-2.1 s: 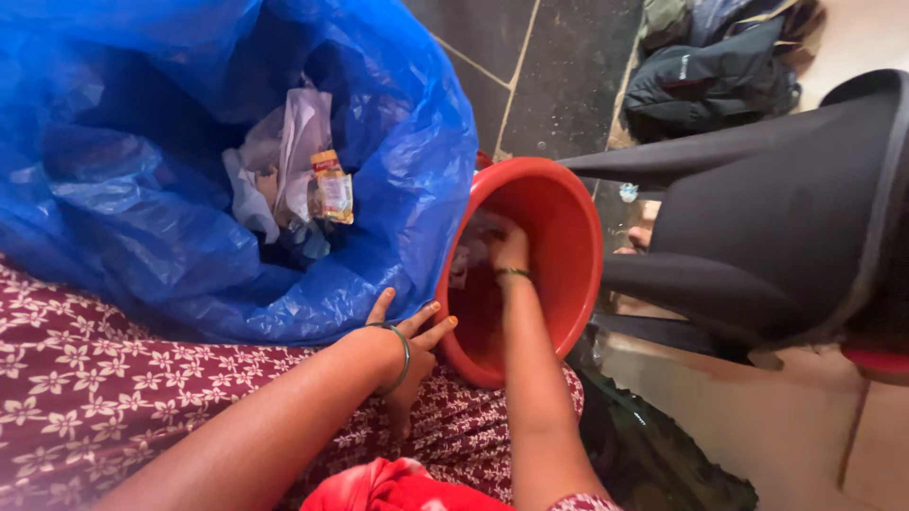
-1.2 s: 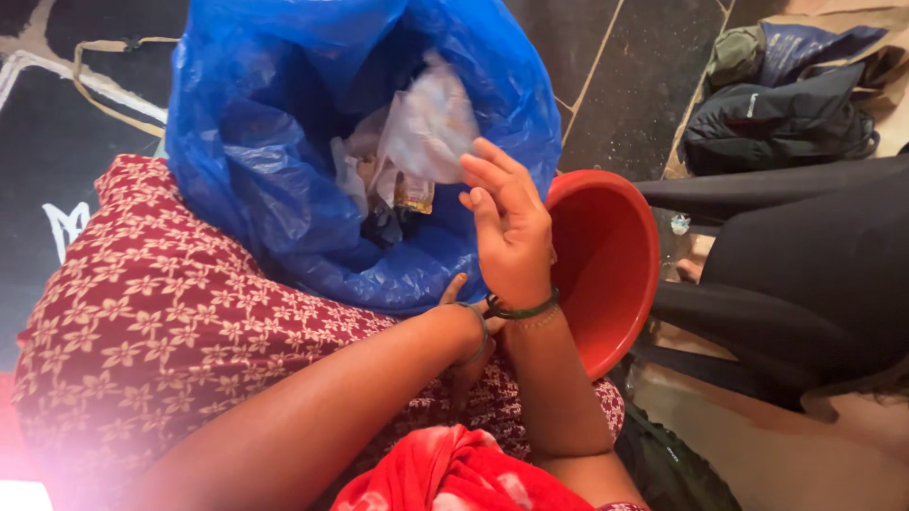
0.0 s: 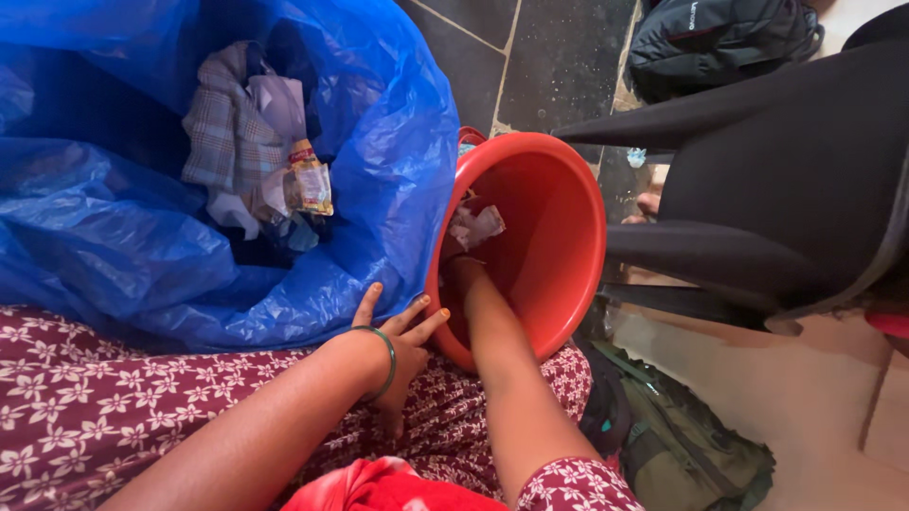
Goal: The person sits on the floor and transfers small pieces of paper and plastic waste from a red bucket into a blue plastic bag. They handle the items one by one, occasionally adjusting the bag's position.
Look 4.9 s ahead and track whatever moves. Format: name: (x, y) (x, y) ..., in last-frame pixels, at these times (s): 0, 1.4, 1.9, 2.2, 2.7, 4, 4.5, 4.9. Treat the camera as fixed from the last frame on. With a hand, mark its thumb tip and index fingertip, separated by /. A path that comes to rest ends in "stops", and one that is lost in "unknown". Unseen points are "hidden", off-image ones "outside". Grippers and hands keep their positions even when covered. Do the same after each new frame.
blue plastic bag: (213, 163) (200, 153) (201, 149) (200, 144) (198, 141) (267, 139) (198, 163) (209, 163)
curled white paper sheet: hidden hidden hidden hidden (467, 234) (214, 208) stops
left hand: (388, 445)/(416, 372) (397, 435)/(422, 366) (391, 443)/(412, 379) (392, 446)/(415, 380) (393, 444)/(415, 379) (443, 364)/(459, 346) (395, 452)/(422, 382) (390, 449)/(419, 376)
right hand: (439, 245)/(437, 235) (476, 224)/(470, 215) (434, 250)/(432, 240) (430, 251)/(430, 239) (444, 231)/(448, 216) (514, 162)/(519, 156) (458, 239)/(460, 231) (451, 249)/(450, 241)

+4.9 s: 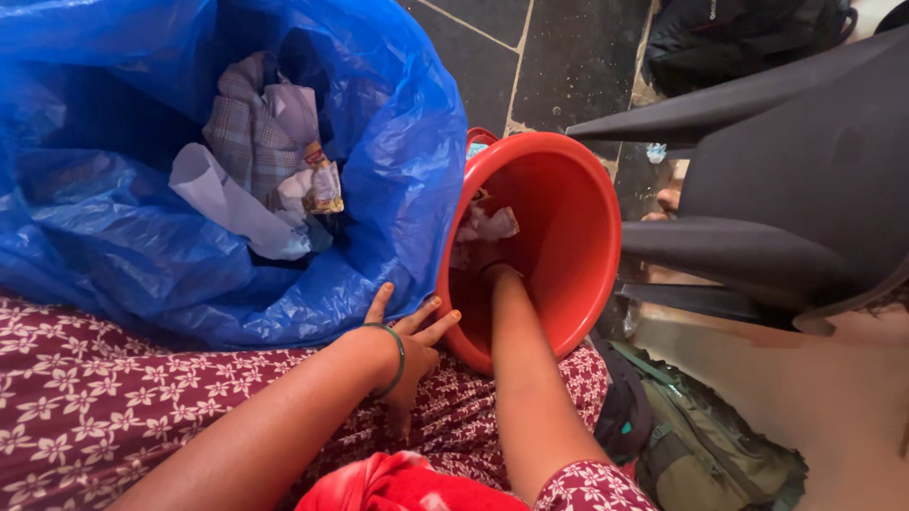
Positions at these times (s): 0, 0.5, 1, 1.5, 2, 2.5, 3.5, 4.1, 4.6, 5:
blue plastic bag: (227, 163) (219, 168) (221, 168) (227, 166) (267, 157) (205, 177) (221, 171) (265, 156) (242, 161) (205, 152)
crumpled white paper ball: hidden hidden (480, 242) (523, 219) (248, 189) stops
white wrapper with orange edge: (500, 224) (500, 224) (500, 224) (500, 224) (500, 224) (500, 224) (486, 205) (490, 171) (457, 86) (438, 38)
left hand: (397, 442)/(426, 373) (400, 439)/(428, 375) (417, 398)/(429, 368) (420, 372)/(442, 357) (441, 356)/(468, 331) (391, 452)/(417, 394) (418, 391)/(437, 362) (451, 342)/(471, 312) (433, 373)/(443, 353) (413, 410)/(426, 378)
right hand: (461, 251)/(459, 243) (468, 244)/(459, 233) (483, 236)/(475, 225) (515, 239)/(509, 221) (492, 215)/(475, 209) (485, 239)/(491, 223) (505, 239)/(497, 218) (518, 234)/(522, 214) (501, 214)/(493, 151) (491, 222)/(493, 197)

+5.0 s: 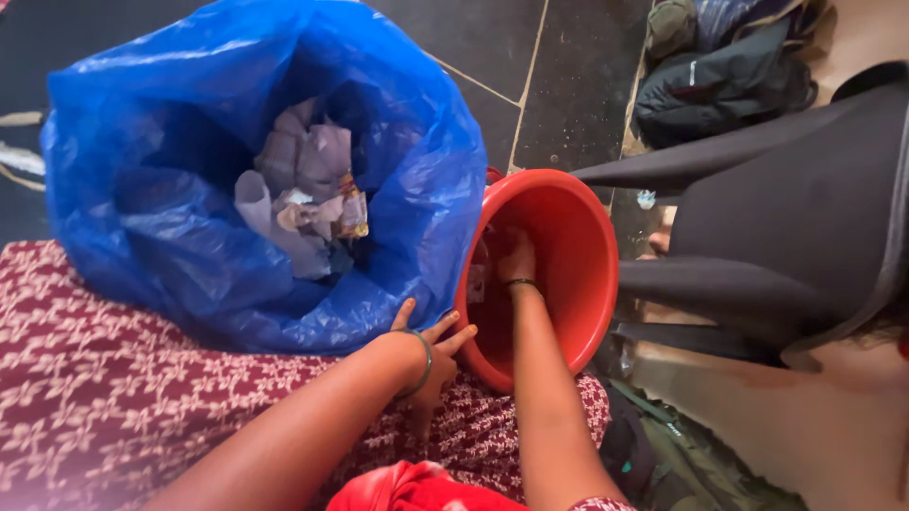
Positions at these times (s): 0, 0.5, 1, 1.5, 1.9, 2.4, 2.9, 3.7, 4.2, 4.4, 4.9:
blue plastic bag: (264, 177) (279, 178) (269, 178) (301, 178) (264, 170) (284, 163) (293, 160) (318, 176) (311, 174) (306, 171) (269, 165)
white wrapper with orange edge: (467, 97) (446, 51) stops
white paper piece: hidden (474, 253) (564, 240) (334, 197) stops
printed yellow and white wrapper: hidden hidden hidden hidden hidden hidden (476, 262) (521, 224) (345, 233) stops
left hand: (435, 416)/(445, 388) (415, 449)/(435, 390) (419, 427)/(441, 387) (434, 407)/(459, 382) (410, 448)/(436, 394) (404, 441)/(426, 391) (401, 438)/(420, 390) (446, 395)/(466, 379) (431, 411)/(465, 374) (429, 431)/(457, 385) (415, 447)/(435, 401)
right hand: (502, 251)/(504, 228) (456, 245)/(461, 232) (569, 252)/(577, 238) (539, 216)/(542, 207) (493, 236)/(494, 217) (464, 245)/(467, 234) (457, 225)/(457, 224) (532, 237)/(560, 213) (455, 221)/(479, 183) (529, 218)/(537, 205) (468, 275)/(465, 270)

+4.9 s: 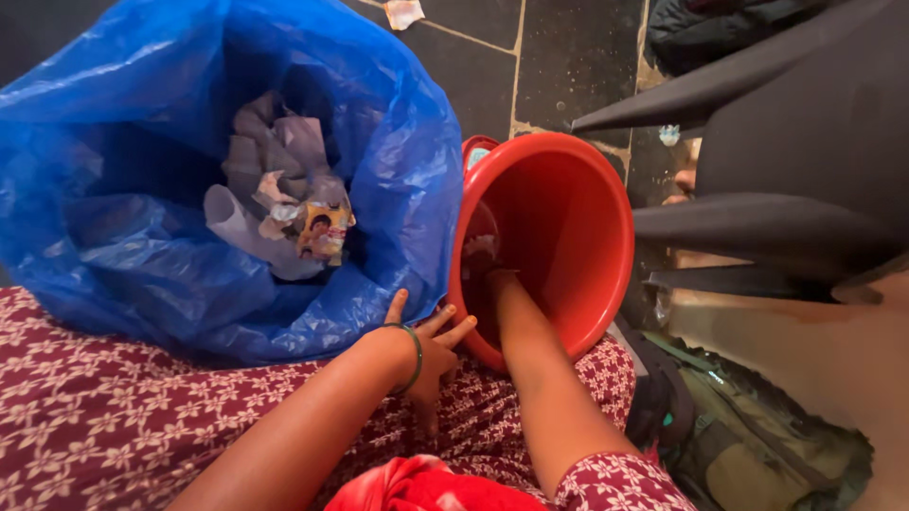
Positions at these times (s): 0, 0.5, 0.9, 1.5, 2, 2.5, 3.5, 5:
blue plastic bag: (230, 177) (231, 176) (226, 173) (253, 171) (264, 175) (224, 184) (258, 199) (238, 175)
orange snack wrapper: hidden (474, 235) (482, 221) (547, 191) (341, 205) stops
tiny white scrap: hidden hidden hidden hidden hidden (474, 229) (517, 211) hidden
left hand: (425, 440)/(445, 389) (420, 440)/(440, 391) (417, 439)/(436, 386) (436, 424)/(463, 373) (442, 423)/(463, 375) (416, 442)/(438, 381) (420, 451)/(445, 397) (417, 443)/(428, 390)
right hand: (475, 249)/(472, 244) (468, 249)/(461, 240) (495, 228)/(488, 215) (574, 199)/(572, 181) (426, 223)/(405, 199) (492, 231)/(487, 225) (521, 223)/(516, 214) (419, 247)/(418, 237)

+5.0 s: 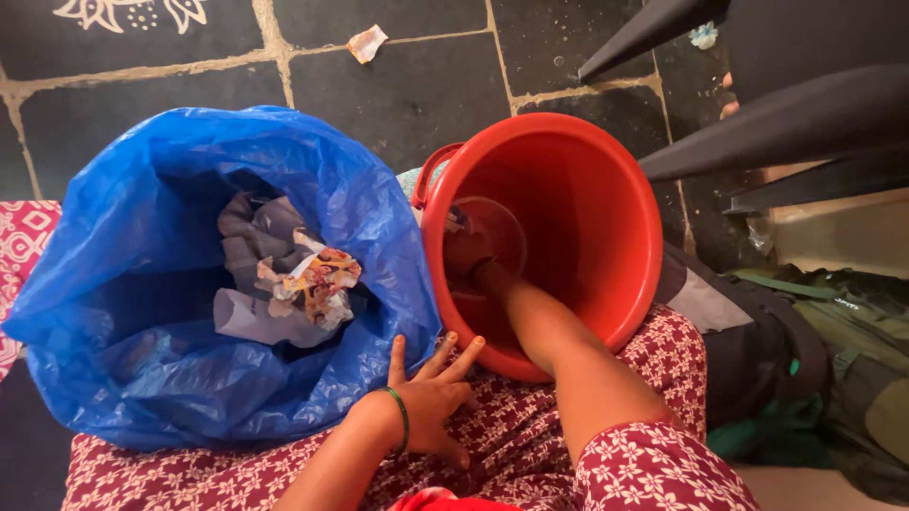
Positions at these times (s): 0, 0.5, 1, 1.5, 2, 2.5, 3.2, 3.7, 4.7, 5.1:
blue plastic bag: (227, 278) (221, 282) (216, 289) (236, 293) (280, 263) (277, 265) (234, 273) (227, 276) stops
purple and silver wrapper: (456, 221) (456, 221) (469, 219) (352, 256) (233, 283) (325, 301) stops
left hand: (458, 474)/(467, 414) (454, 481)/(462, 424) (451, 471)/(465, 415) (482, 436)/(492, 379) (516, 388)/(521, 337) (519, 375)/(526, 327) (479, 428)/(493, 385) (450, 446)/(458, 399) (442, 460)/(451, 396) (442, 454)/(447, 397)
right hand: (455, 261)/(452, 252) (454, 277)/(455, 270) (469, 224)/(472, 219) (392, 260)/(400, 250) (235, 336)/(231, 320) (251, 325)/(246, 322) (530, 173)/(532, 165) (462, 270)/(456, 255) (463, 269)/(459, 260) (464, 262)/(461, 256)

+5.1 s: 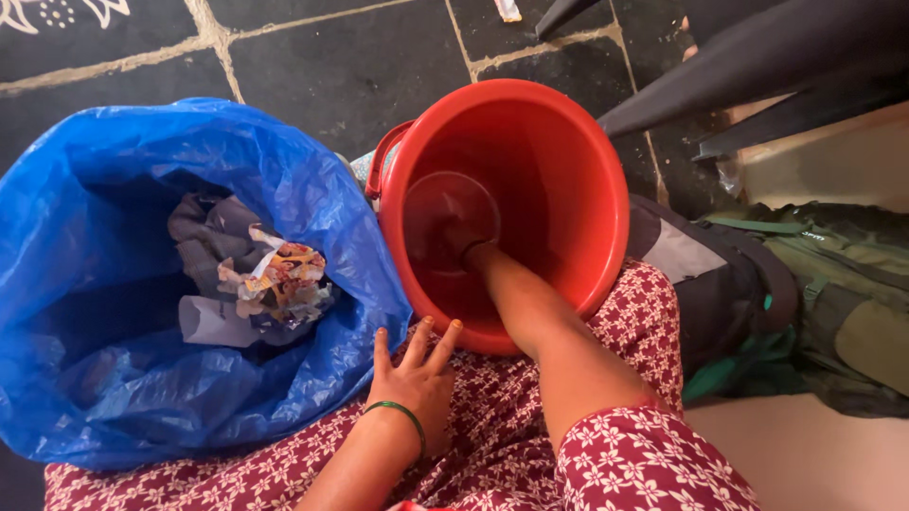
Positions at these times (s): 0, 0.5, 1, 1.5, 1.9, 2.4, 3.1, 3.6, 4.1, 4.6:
red plastic bucket: (504, 217) (504, 217) (504, 217) (504, 217) (519, 203) (501, 186) (480, 196) (498, 206) (513, 206) (522, 218)
blue plastic bag: (195, 284) (187, 270) (173, 272) (179, 309) (173, 310) (139, 325) (139, 325) (139, 325) (139, 325) (190, 295)
tiny blue and white wrapper scrap: hidden (435, 248) (466, 176) (225, 287) hidden hidden hidden hidden hidden hidden
left hand: (436, 438)/(438, 382) (434, 441)/(439, 376) (451, 432)/(461, 363) (462, 428)/(464, 340) (458, 426)/(456, 342) (438, 415)/(391, 384) (429, 416)/(369, 372) (436, 419)/(386, 378) (134, 368)/(24, 347) (147, 350)/(99, 337)
right hand: (445, 244)/(442, 238) (430, 251)/(429, 248) (471, 190)/(467, 180) (346, 253)/(330, 233) (483, 317)/(482, 287) (521, 306)/(505, 289) (475, 313)/(474, 303) (464, 325)/(471, 277) (474, 319)/(495, 252) (455, 300)/(476, 236)

